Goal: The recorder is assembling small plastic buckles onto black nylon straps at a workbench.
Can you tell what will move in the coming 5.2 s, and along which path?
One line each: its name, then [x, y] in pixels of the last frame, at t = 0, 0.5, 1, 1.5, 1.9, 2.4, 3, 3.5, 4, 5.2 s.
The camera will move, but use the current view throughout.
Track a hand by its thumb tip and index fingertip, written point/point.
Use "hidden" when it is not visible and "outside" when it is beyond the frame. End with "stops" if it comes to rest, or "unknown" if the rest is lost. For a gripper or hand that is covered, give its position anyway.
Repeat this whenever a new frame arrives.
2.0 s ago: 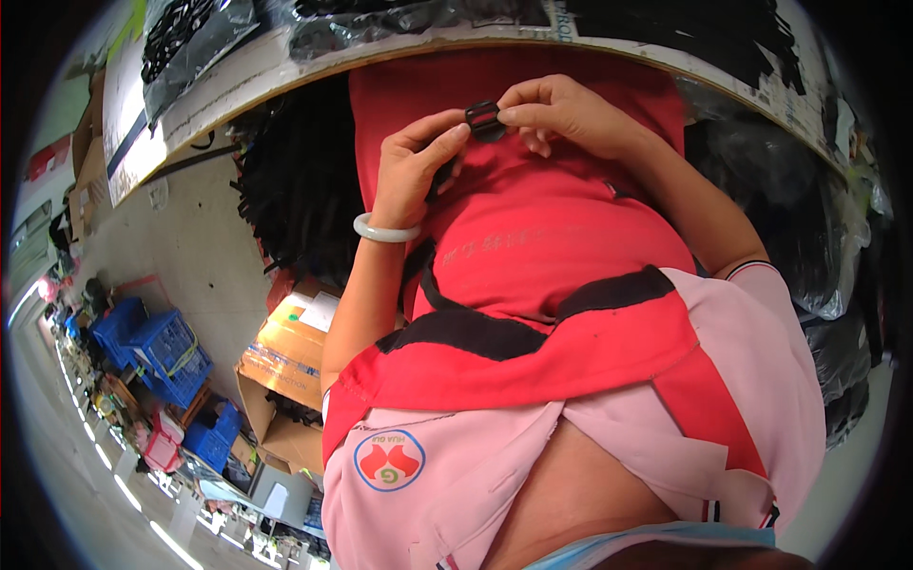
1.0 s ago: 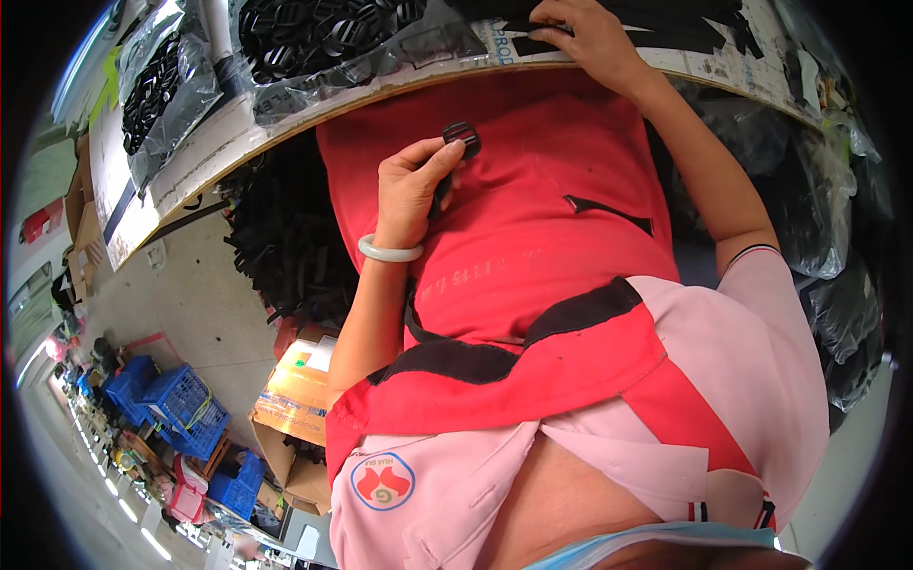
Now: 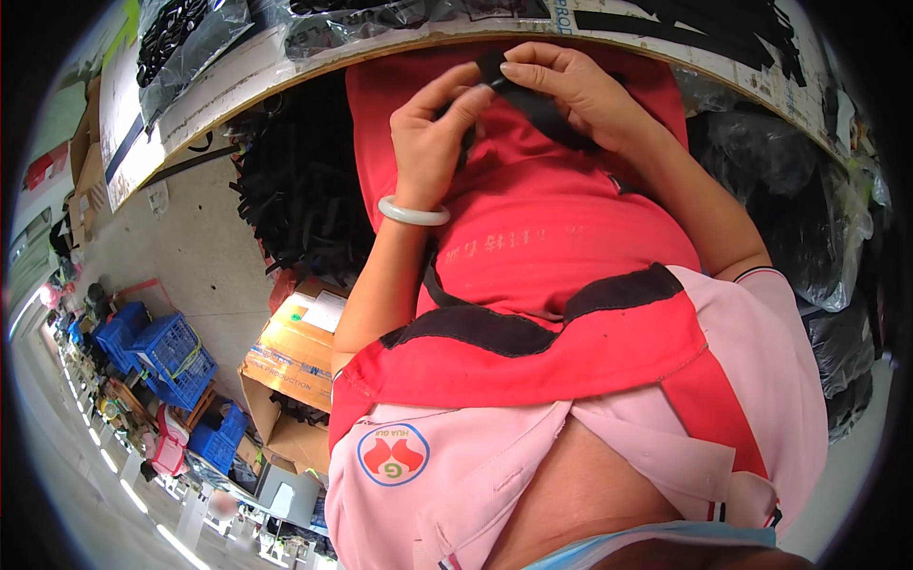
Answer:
black plastic buckle: [495, 84] [486, 78] [476, 100] hidden hidden hidden hidden hidden hidden hidden
black nylon strap: [553, 123] [506, 105] [485, 121] hidden hidden hidden hidden hidden hidden hidden
black plastic buckle: hidden hidden hidden hidden [445, 130] [467, 115] [483, 76] [486, 82] [485, 82] hidden
black nylon strap: [671, 31] [671, 31] [671, 31] [671, 31] [671, 31] [688, 38] [568, 133] [552, 128] [511, 108] hidden
left hand: [484, 96]/[483, 83] [474, 79]/[473, 73] [465, 116]/[465, 105] [329, 167]/[369, 149] [391, 125]/[436, 119] [470, 119]/[477, 113] [484, 92]/[487, 81] [470, 93]/[480, 91] [469, 80]/[469, 74] [400, 135]/[429, 130]
right hand: [510, 69]/[500, 73] [514, 102]/[537, 113] [486, 80]/[489, 100] [439, 161]/[412, 145] [457, 116]/[458, 131] [592, 30]/[597, 10] [515, 81]/[518, 99] [502, 61]/[488, 68] [511, 100]/[539, 117] [442, 181]/[419, 171]

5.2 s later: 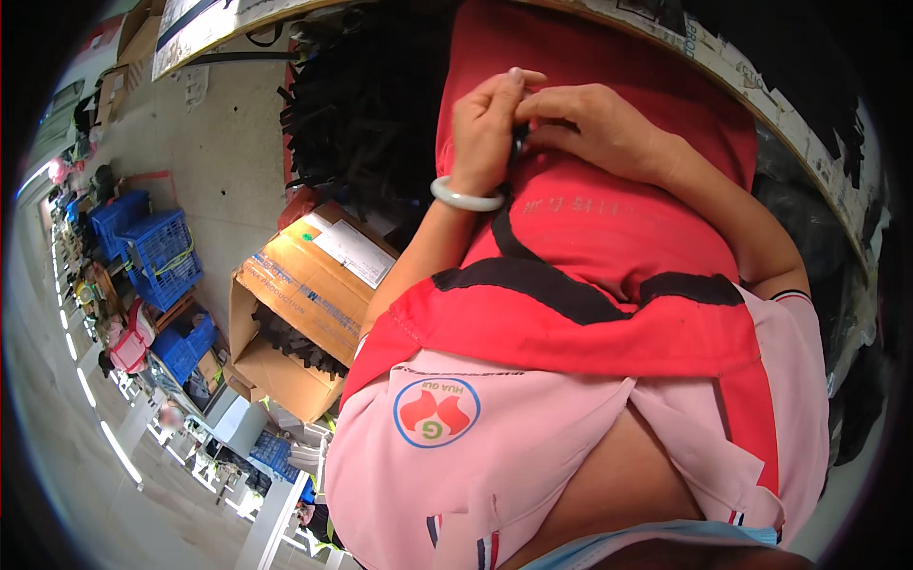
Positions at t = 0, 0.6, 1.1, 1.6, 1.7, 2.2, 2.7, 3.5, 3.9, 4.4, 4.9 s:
black plastic buckle: hidden hidden [603, 78] [609, 90] [610, 86] [616, 72] [613, 58] [603, 55] [614, 69] [517, 91] hidden
black nylon strap: hidden hidden hidden hidden hidden [671, 134] [659, 134] [640, 106] [621, 99] [557, 87] hidden
left hand: [516, 75]/[539, 83] [577, 108]/[578, 106] [600, 76]/[606, 79] [604, 90]/[609, 86] [609, 86]/[611, 83] [611, 80]/[615, 66] [602, 74]/[606, 15] [585, 52]/[601, 56] [605, 63]/[604, 54] [496, 82]/[507, 75] [528, 135]/[514, 56]
right hand: [539, 133]/[521, 116] [588, 109]/[588, 115] [738, 44]/[747, 26] [738, 81]/[741, 66] [757, 74]/[759, 59] [650, 91]/[650, 111] [643, 61]/[626, 47] [629, 59]/[627, 58] [623, 77]/[639, 107] [593, 38]/[590, 49] [527, 118]/[525, 115]

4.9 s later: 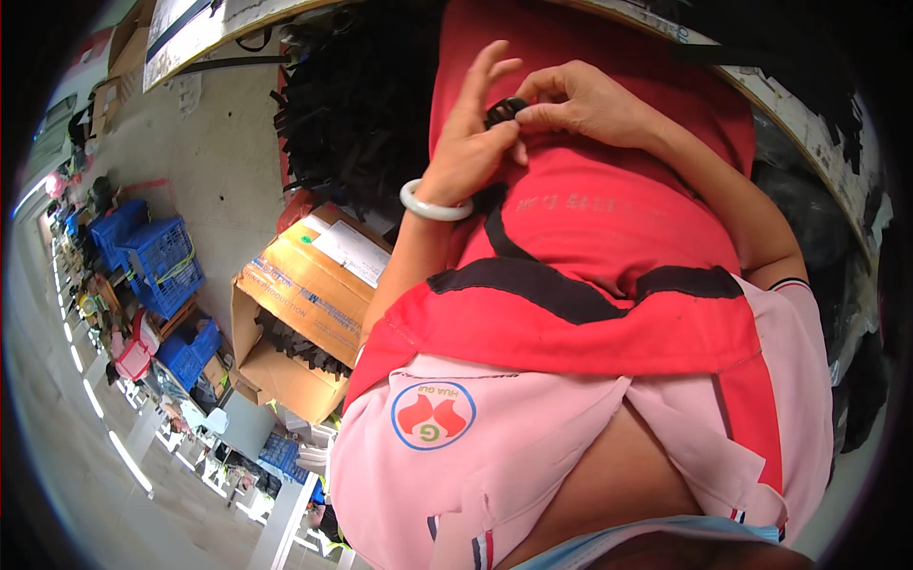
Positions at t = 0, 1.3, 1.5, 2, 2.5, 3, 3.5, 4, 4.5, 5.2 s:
black plastic buckle: [504, 111] [578, 40] [575, 43] [563, 34] [567, 37] [575, 39] [581, 43] [581, 52] [577, 48] [564, 59]
black nylon strap: hidden [644, 123] [639, 116] [629, 67] [618, 79] [630, 75] [626, 80] [594, 77] [595, 76] [568, 83]
black nylon strap: hidden hidden hidden hidden [648, 57] [661, 52] [652, 52] [635, 46] [645, 64] [621, 42]
left hand: [519, 131]/[502, 51] [573, 52]/[581, 49] [575, 56]/[595, 48] [561, 44]/[571, 56] [577, 51]/[584, 55] [578, 52]/[572, 36] [572, 56]/[574, 41] [580, 64]/[574, 47] [559, 36]/[565, 35] [544, 61]/[548, 45]
right hand: [518, 114]/[516, 111] [618, 77]/[614, 88] [614, 70]/[603, 84] [617, 79]/[615, 47] [613, 65]/[613, 66] [618, 48]/[614, 71] [612, 40]/[601, 60] [594, 41]/[580, 38] [606, 66]/[626, 90] [584, 47]/[597, 73]

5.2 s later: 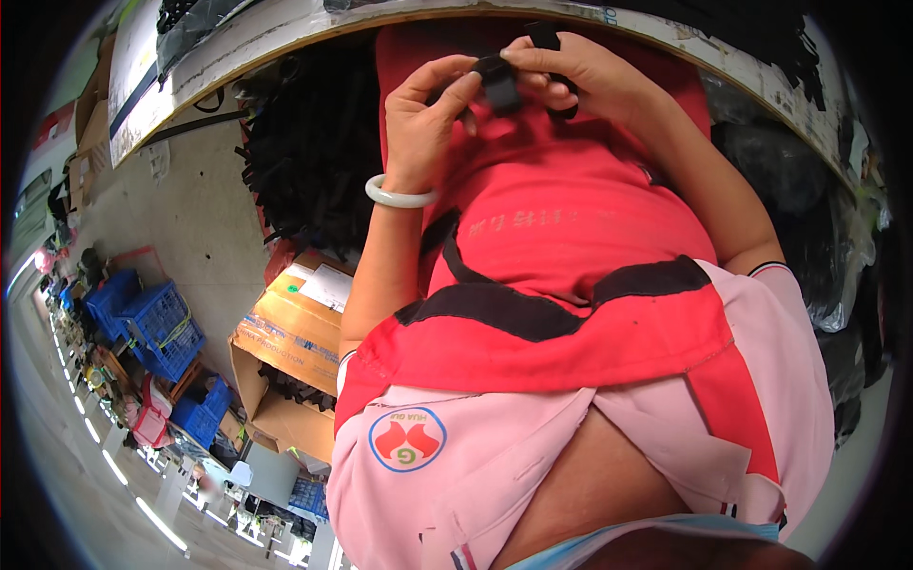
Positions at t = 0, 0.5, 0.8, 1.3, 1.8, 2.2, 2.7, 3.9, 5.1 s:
black plastic buckle: [494, 71] [390, 151] hidden hidden hidden hidden hidden hidden hidden
black nylon strap: [502, 95] [443, 118] hidden hidden hidden hidden hidden hidden hidden
black plastic buckle: hidden hidden [307, 188] [422, 115] [457, 85] [466, 71] [474, 70] [485, 57] hidden
black nylon strap: [546, 40] [487, 22] [528, 125] [585, 125] [532, 134] [542, 112] [548, 109] [503, 65] hidden
left hand: [475, 78]/[476, 61] [376, 162]/[377, 141] [307, 189]/[297, 168] [419, 116]/[423, 89] [456, 99]/[473, 95] [474, 87]/[482, 70] [481, 88]/[482, 69] [468, 62]/[474, 54] [280, 193]/[282, 183]
right hand: [510, 55]/[529, 78] [457, 43]/[462, 54] [514, 138]/[501, 136] [564, 144]/[558, 129] [502, 103]/[504, 114] [497, 69]/[500, 97] [504, 67]/[504, 91] [534, 46]/[526, 32] [454, 105]/[457, 113]

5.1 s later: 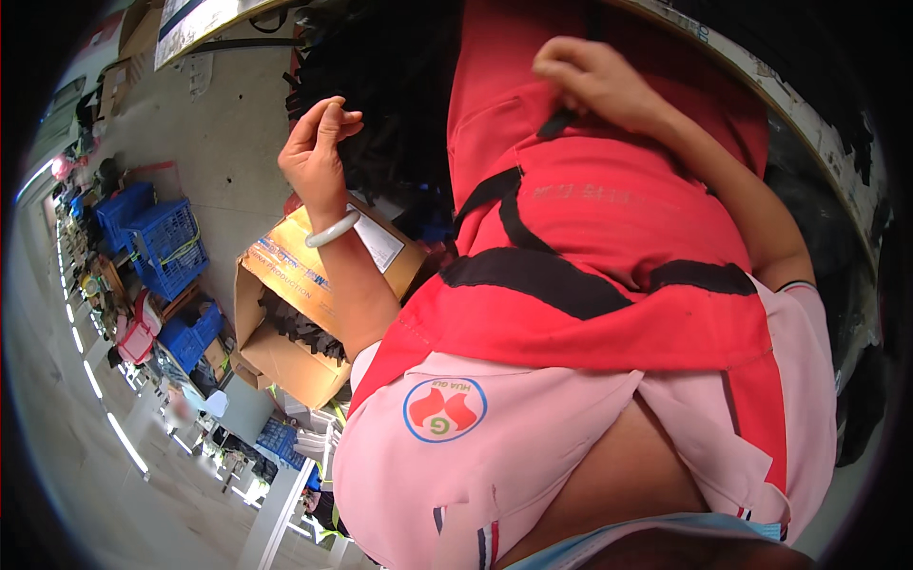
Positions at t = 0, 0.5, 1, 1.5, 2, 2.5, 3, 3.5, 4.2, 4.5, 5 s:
black nylon strap: [562, 118] [562, 118] [450, 71] hidden hidden hidden hidden hidden hidden hidden hidden
black plastic buckle: hidden hidden hidden hidden hidden hidden hidden [649, 14] [623, 54] [631, 54] [642, 65]
handful of black buckles: hidden hidden hidden hidden hidden outside outside [587, 57] [601, 66] [602, 70] [609, 83]
left hand: [339, 106]/[343, 98] [528, 68]/[524, 35] [382, 79]/[380, 72] [411, 47]/[406, 34] outside unknown
right hand: [541, 67]/[539, 77] [549, 27]/[538, 31] [602, 2]/[588, 1] [585, 55]/[579, 59] [586, 55]/[583, 58] [584, 58]/[580, 59] outside [672, 21]/[660, 26] [718, 46]/[727, 32] [734, 41]/[738, 35] [732, 56]/[731, 43]

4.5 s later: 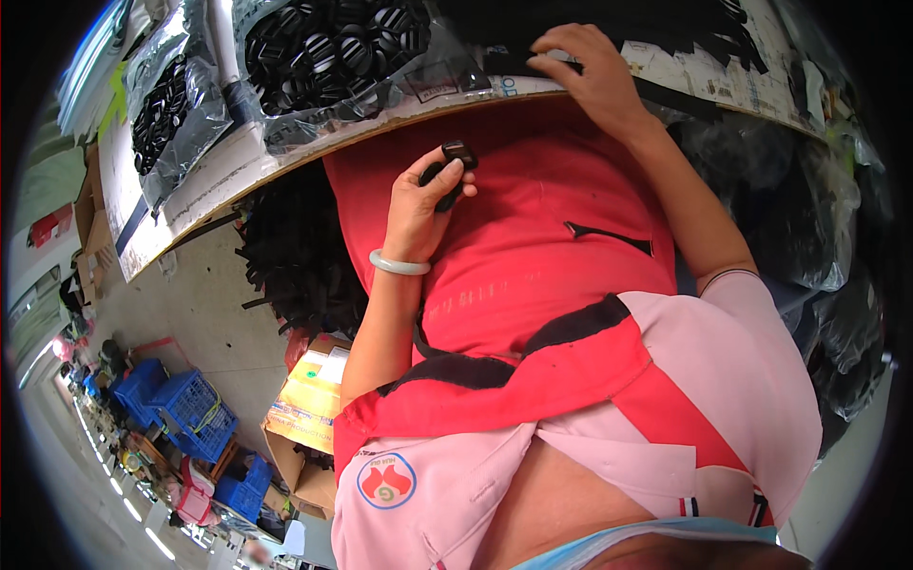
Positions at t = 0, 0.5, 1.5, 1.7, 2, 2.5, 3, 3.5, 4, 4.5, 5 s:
black plastic buckle: [458, 155] [475, 156] [467, 141] [470, 133] [449, 133] [439, 135] [456, 146] [425, 165] [462, 153] [334, 254] hidden
black nylon strap: hidden hidden [618, 79] [536, 184] [549, 184] [533, 180] [531, 181] [495, 169] [483, 173] [384, 222] hidden
handful of black buckles: [441, 190] [456, 193] [450, 194] [452, 194] [426, 175] [423, 173] [440, 196] [447, 197] [448, 201] [428, 238] [411, 271]
left hand: [457, 162]/[464, 151] [470, 165]/[475, 154] [461, 151]/[469, 148] [464, 146]/[470, 142] [455, 150]/[456, 142] [445, 148]/[437, 140] [439, 152]/[452, 149] [448, 155]/[459, 148] [451, 154]/[452, 142] [319, 262]/[323, 247] [417, 236]/[385, 185]
right hand: [541, 64]/[543, 51] [550, 79]/[541, 67] [574, 70]/[576, 56] [516, 165]/[524, 173] [504, 137]/[508, 148] [478, 130]/[473, 133] [468, 131]/[462, 136] [468, 149]/[464, 141] [476, 156]/[497, 166] [460, 132]/[460, 127] [404, 207]/[407, 205]

